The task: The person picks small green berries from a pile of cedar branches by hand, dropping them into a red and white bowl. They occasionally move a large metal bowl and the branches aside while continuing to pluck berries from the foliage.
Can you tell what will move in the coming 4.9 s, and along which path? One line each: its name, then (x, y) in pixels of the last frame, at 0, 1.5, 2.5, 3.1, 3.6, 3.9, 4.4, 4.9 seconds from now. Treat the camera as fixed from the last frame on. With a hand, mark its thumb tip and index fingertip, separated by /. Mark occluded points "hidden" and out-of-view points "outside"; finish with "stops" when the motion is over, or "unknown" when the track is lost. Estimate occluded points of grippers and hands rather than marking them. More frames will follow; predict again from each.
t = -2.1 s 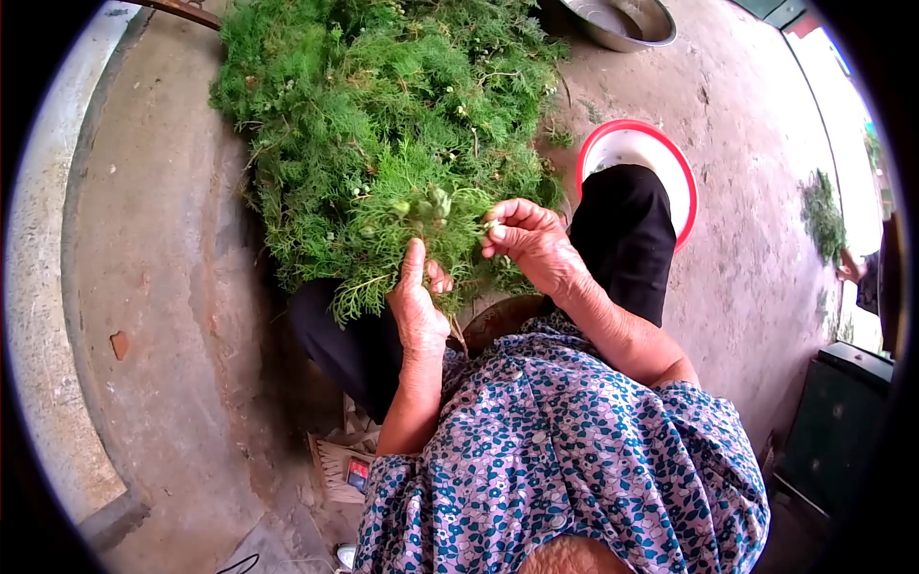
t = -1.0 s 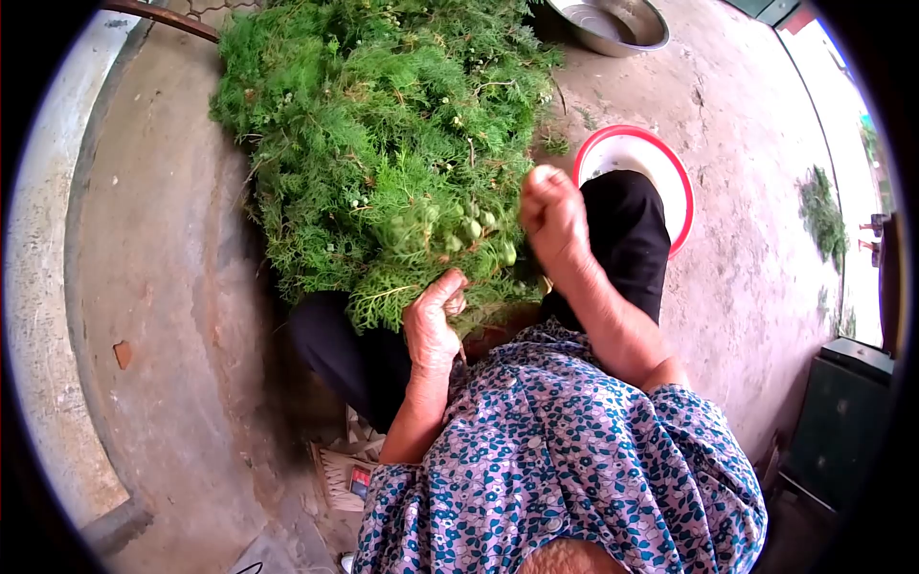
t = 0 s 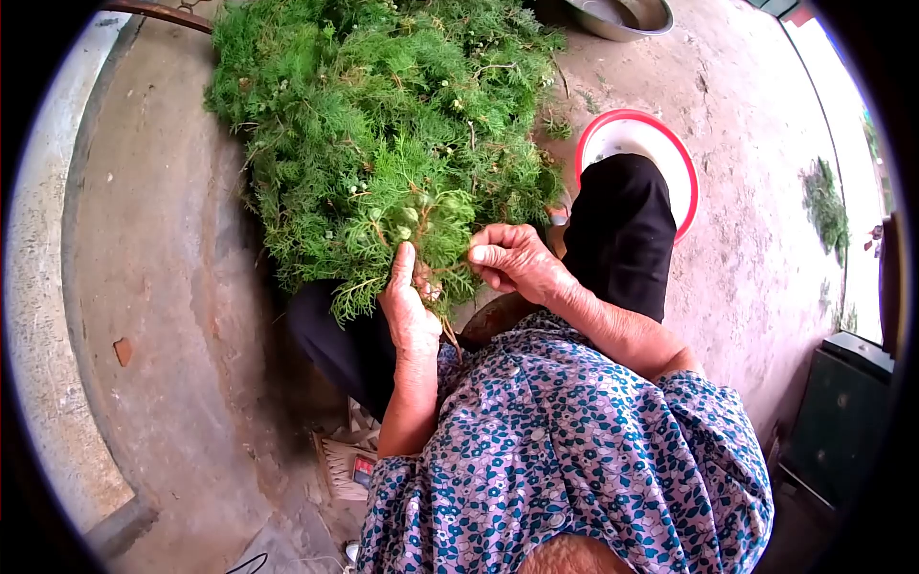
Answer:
handful of green berries: hidden hidden hidden hidden (530, 217) (536, 211) (546, 201) (555, 191)
left hand: (404, 246)/(413, 251) (437, 248)/(448, 244) (435, 255)/(442, 244) (413, 241)/(419, 238) (430, 248)/(429, 242) (447, 250)/(439, 239) (447, 245)/(449, 237) (447, 254)/(451, 237)
right hand: (470, 254)/(472, 264) (471, 228)/(458, 222) (463, 222)/(474, 207) (472, 230)/(471, 226) (523, 175)/(516, 181) (475, 203)/(476, 184) (487, 199)/(493, 186) (554, 150)/(547, 156)

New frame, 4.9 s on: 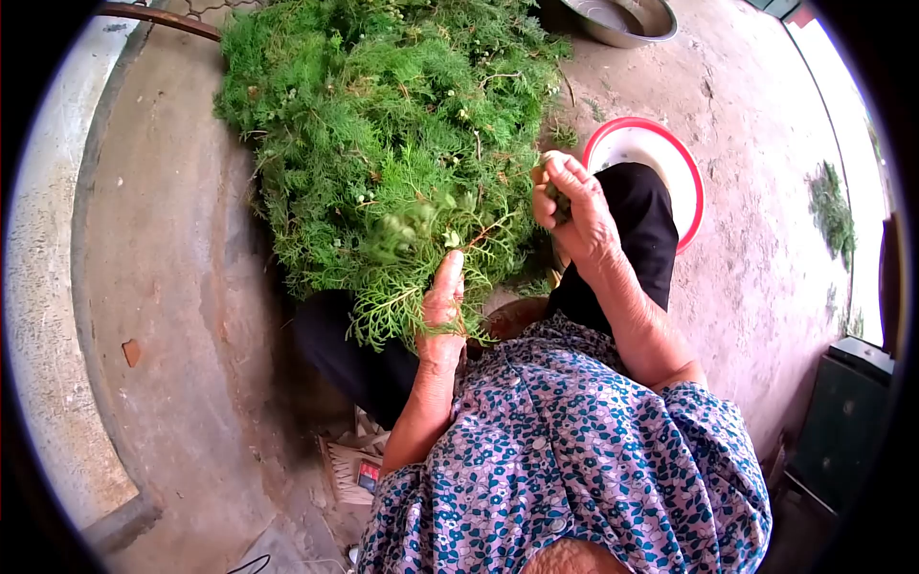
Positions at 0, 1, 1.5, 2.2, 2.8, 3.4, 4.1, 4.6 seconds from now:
cedar sprig with green berries: (431, 258) (422, 254) (409, 242) (415, 234) (404, 236) (435, 243) (425, 258) (420, 250)
handful of green berries: (557, 204) (506, 256) (663, 177) (654, 192) hidden hidden hidden hidden
left hand: (451, 265)/(456, 249) (456, 256)/(461, 259) (408, 253)/(411, 266) (408, 246)/(421, 239) (389, 243)/(403, 240) (438, 263)/(453, 251) (451, 265)/(448, 260) (412, 258)/(413, 287)
right hand: (557, 162)/(549, 169) (488, 217)/(478, 232) (673, 148)/(663, 147) (687, 199)/(680, 198) (505, 280)/(486, 259) (524, 231)/(523, 229) (471, 239)/(482, 210) (546, 160)/(535, 160)

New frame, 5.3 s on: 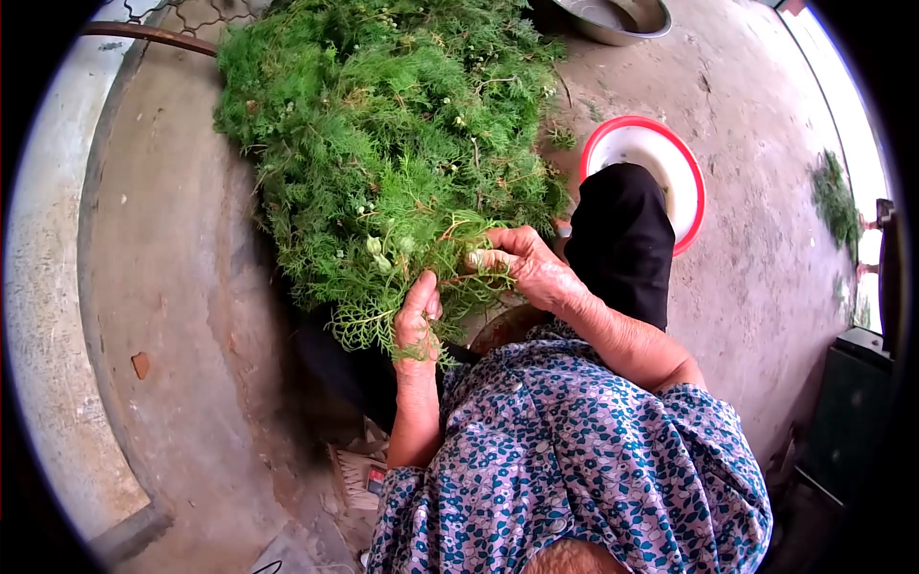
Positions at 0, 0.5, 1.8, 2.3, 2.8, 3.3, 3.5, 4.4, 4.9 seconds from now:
left hand: (425, 274)/(431, 286) (453, 267)/(451, 297) (454, 280)/(440, 267) (479, 283)/(442, 252) (449, 271)/(436, 251) (454, 267)/(459, 254) (443, 275)/(444, 258) (451, 268)/(463, 259) (462, 273)/(464, 261)
right hand: (473, 256)/(467, 257) (507, 248)/(496, 217) (458, 222)/(461, 216) (469, 230)/(477, 230) (481, 249)/(470, 227) (494, 220)/(493, 207) (531, 178)/(530, 171) (473, 261)/(466, 239) (465, 276)/(471, 238)

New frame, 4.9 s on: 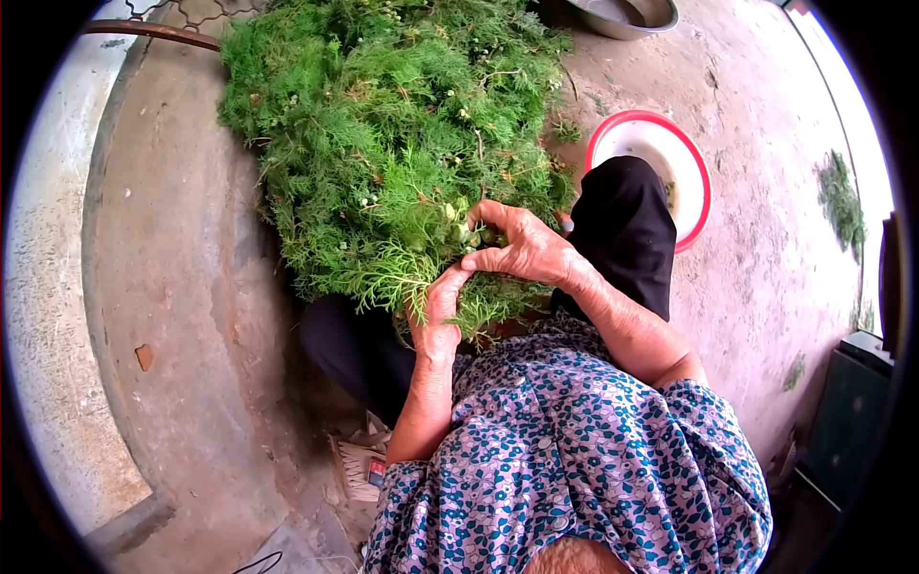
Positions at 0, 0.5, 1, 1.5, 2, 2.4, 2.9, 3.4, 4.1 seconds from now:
cedar sprig with green berries: (434, 258) (434, 258) (442, 253) (447, 246) (460, 240) (448, 245) (444, 250) (443, 252) (448, 260)
handful of green berries: (490, 235) hidden hidden hidden (562, 203) (663, 166) (662, 198) hidden hidden
left hand: (464, 265)/(467, 254) (457, 266)/(474, 256) (473, 259)/(481, 258) (478, 252)/(484, 251) (483, 243)/(489, 236) (439, 262)/(441, 248) (393, 262)/(409, 264) (382, 263)/(409, 263) (450, 263)/(466, 244)
right hand: (466, 268)/(473, 230) (462, 273)/(471, 239) (477, 243)/(473, 247) (504, 213)/(493, 229) (531, 188)/(529, 194) (671, 143)/(657, 136) (685, 199)/(670, 198) (687, 223)/(691, 233) (474, 270)/(464, 247)

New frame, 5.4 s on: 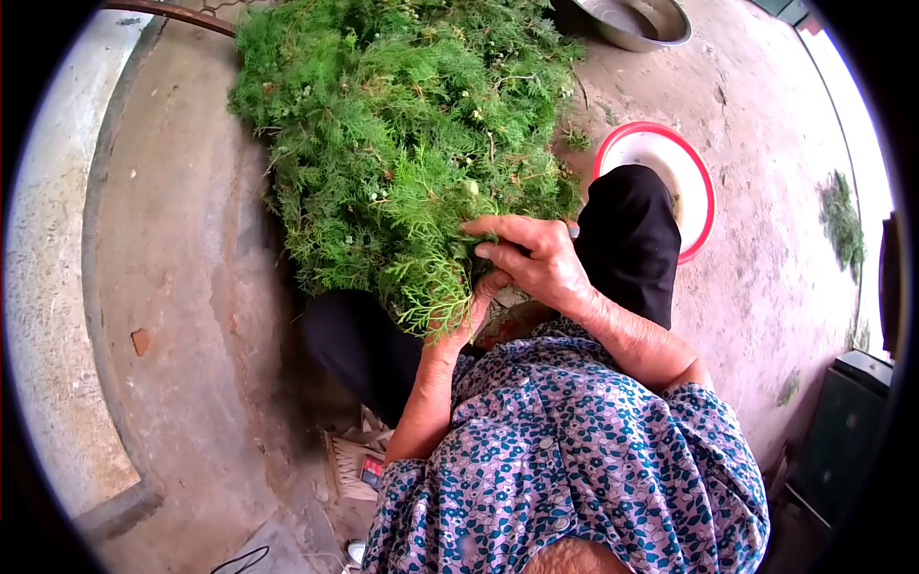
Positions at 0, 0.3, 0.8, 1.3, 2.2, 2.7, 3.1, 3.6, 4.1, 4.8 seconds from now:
cedar sprig with green berries: (438, 250) (442, 249) (447, 247) (459, 258) (456, 260) (465, 268) (470, 272) (466, 277) (469, 256) (460, 251)
handful of green berries: hidden hidden hidden hidden (521, 235) (561, 212) (614, 202) (658, 195) (686, 192) hidden
left hand: (512, 282)/(474, 244) (445, 250)/(453, 230) (488, 251)/(473, 237) (471, 254)/(468, 243) (473, 262)/(466, 246) (480, 276)/(464, 259) (499, 279)/(478, 259) (470, 276)/(461, 265) (466, 266)/(449, 250) (501, 257)/(491, 247)
right hand: (484, 252)/(475, 221) (506, 277)/(498, 263) (485, 253)/(503, 226) (501, 240)/(503, 239) (501, 249)/(503, 230) (562, 183)/(557, 180) (514, 228)/(501, 227) (558, 176)/(568, 170) (695, 183)/(686, 180) (501, 255)/(506, 227)

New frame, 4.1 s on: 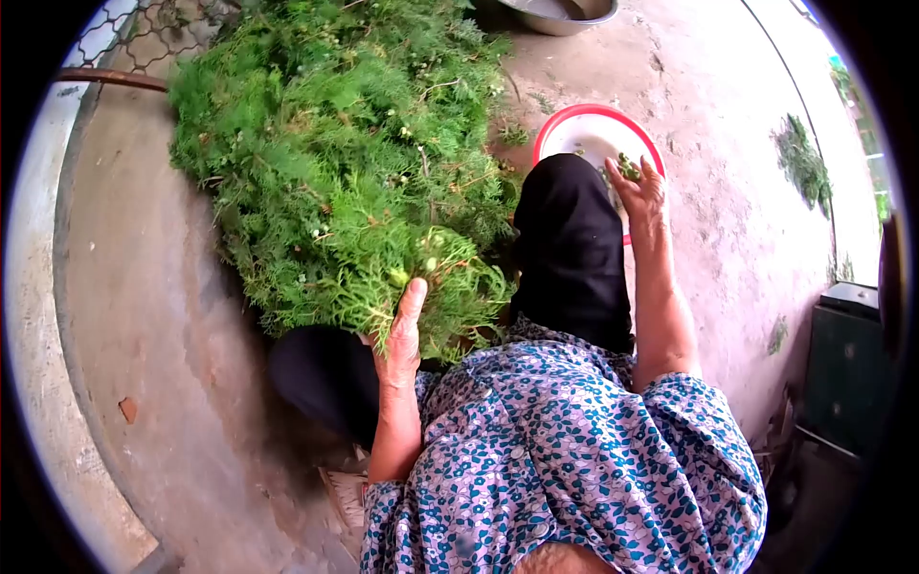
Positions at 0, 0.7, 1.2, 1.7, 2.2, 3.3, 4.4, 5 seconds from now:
cedar sprig with green berries: (412, 278) (395, 278) (405, 282) (417, 287) (413, 291) (405, 288) (407, 290) (389, 290)
left hand: (409, 289)/(393, 275) (435, 278)/(426, 268) (422, 282)/(408, 267) (433, 290)/(428, 275) (442, 293)/(434, 277) (397, 294)/(404, 280) (432, 293)/(425, 277) (409, 282)/(391, 270)
right hand: (637, 157)/(628, 156) (428, 279)/(430, 249) (441, 239)/(436, 248) (449, 247)/(439, 236) (446, 289)/(430, 266) (455, 239)/(454, 248) (442, 256)/(451, 240) (441, 270)/(432, 252)

